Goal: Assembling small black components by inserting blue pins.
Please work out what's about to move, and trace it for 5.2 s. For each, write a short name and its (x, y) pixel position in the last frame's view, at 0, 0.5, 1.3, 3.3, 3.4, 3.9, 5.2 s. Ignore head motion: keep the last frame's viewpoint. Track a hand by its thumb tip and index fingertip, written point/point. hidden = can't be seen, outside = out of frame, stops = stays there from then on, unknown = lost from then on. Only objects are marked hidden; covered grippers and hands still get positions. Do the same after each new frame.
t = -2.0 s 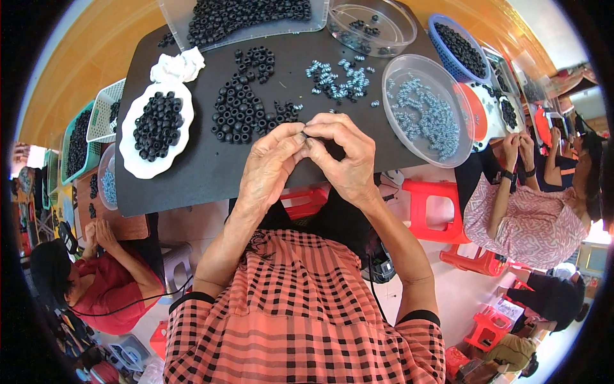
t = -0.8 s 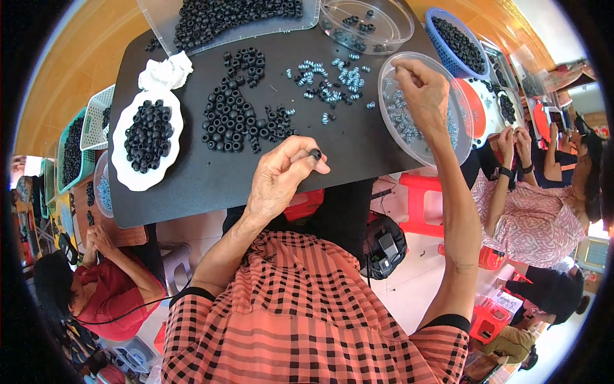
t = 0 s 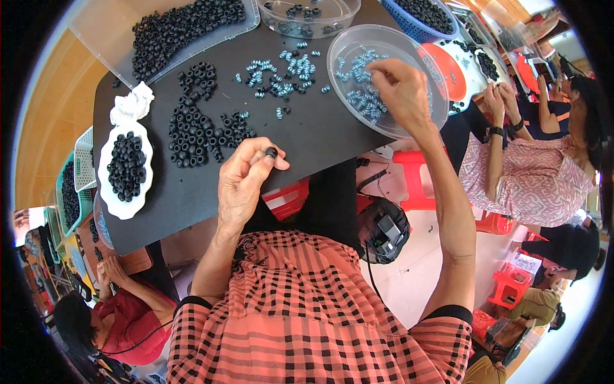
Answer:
black round hollow bead: (272, 153) (270, 153) (270, 145) (259, 157) (259, 155) (261, 155) (250, 151)
left hand: (267, 156)/(276, 148) (267, 158)/(275, 150) (267, 149)/(274, 141) (256, 163)/(263, 156) (254, 161)/(263, 152) (254, 163)/(264, 152) (246, 156)/(254, 148)
right hand: (374, 78)/(368, 72) (385, 74)/(381, 68) (327, 101)/(321, 91) (235, 112)/(235, 105) (237, 109)/(235, 98) (241, 109)/(235, 104) (257, 134)/(252, 131)

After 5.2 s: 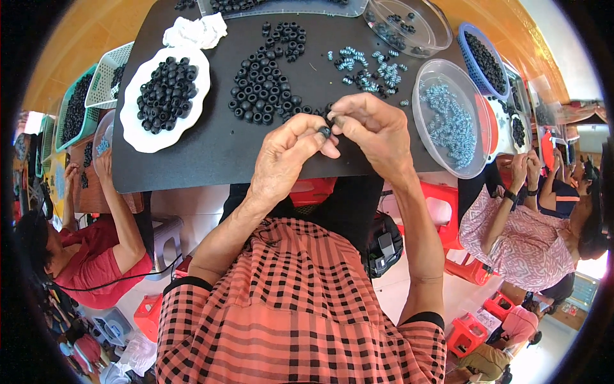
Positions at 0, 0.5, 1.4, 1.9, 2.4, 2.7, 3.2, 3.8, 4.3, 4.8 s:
left hand: (319, 135)/(329, 131) (321, 137)/(331, 133) (320, 136)/(327, 133) (322, 135)/(330, 132) (324, 137)/(334, 135) (322, 136)/(333, 133) (322, 133)/(329, 137) (316, 123)/(327, 139) (331, 146)/(338, 150) (332, 155)/(339, 154)
right hand: (340, 119)/(337, 114) (341, 133)/(334, 123) (331, 138)/(330, 127) (331, 138)/(331, 118) (327, 146)/(336, 120) (326, 145)/(337, 120) (327, 141)/(335, 121) (333, 138)/(338, 120) (429, 21)/(433, 20) (389, 38)/(388, 33)

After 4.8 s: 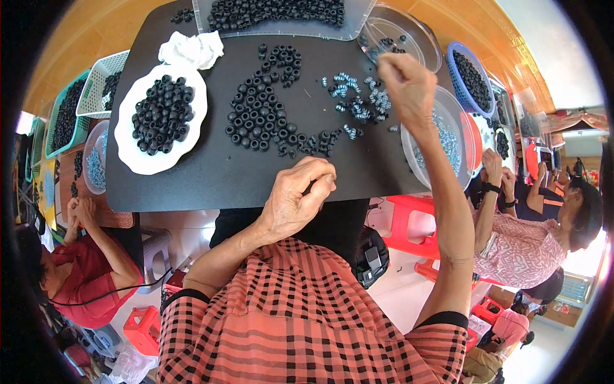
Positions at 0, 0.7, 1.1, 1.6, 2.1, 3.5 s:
left hand: (326, 179)/(333, 178) (326, 178)/(333, 176) (331, 194)/(334, 194) (308, 151)/(312, 144) (314, 126)/(315, 110) (333, 143)/(338, 129)
right hand: (385, 64)/(384, 59) (371, 98)/(367, 90) (336, 140)/(329, 130) (326, 153)/(321, 140) (339, 141)/(340, 130) (350, 148)/(356, 137)

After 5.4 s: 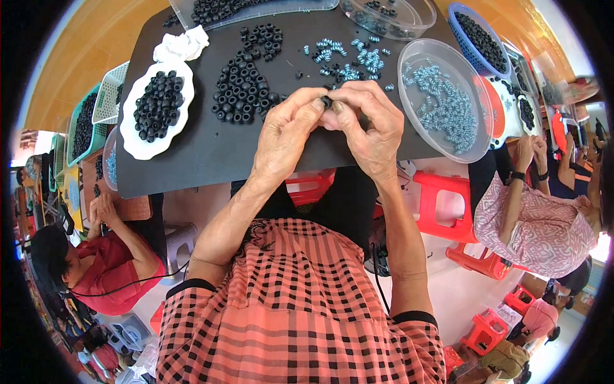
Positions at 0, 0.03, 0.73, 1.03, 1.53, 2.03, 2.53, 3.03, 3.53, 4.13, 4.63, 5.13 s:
black round hollow bead: (326, 102) (326, 102) (307, 116) (311, 120) (326, 127) (332, 135) (335, 137) (338, 136) (338, 134) (337, 133) (333, 133) (329, 138)
left hand: (315, 103)/(329, 95) (315, 104)/(329, 96) (308, 118)/(316, 115) (303, 122)/(311, 113) (319, 131)/(331, 124) (322, 132)/(340, 130) (318, 127)/(340, 133) (329, 135)/(347, 140) (324, 138)/(342, 133) (329, 139)/(344, 128) (326, 144)/(334, 123) (324, 147)/(329, 130)
right hand: (336, 105)/(335, 94) (335, 106)/(334, 95) (320, 118)/(319, 109) (327, 121)/(322, 112) (338, 142)/(339, 123) (334, 146)/(336, 126) (331, 146)/(334, 125) (330, 148)/(334, 124) (333, 146)/(339, 123) (333, 146)/(341, 119) (338, 144)/(344, 122) (332, 145)/(336, 132)

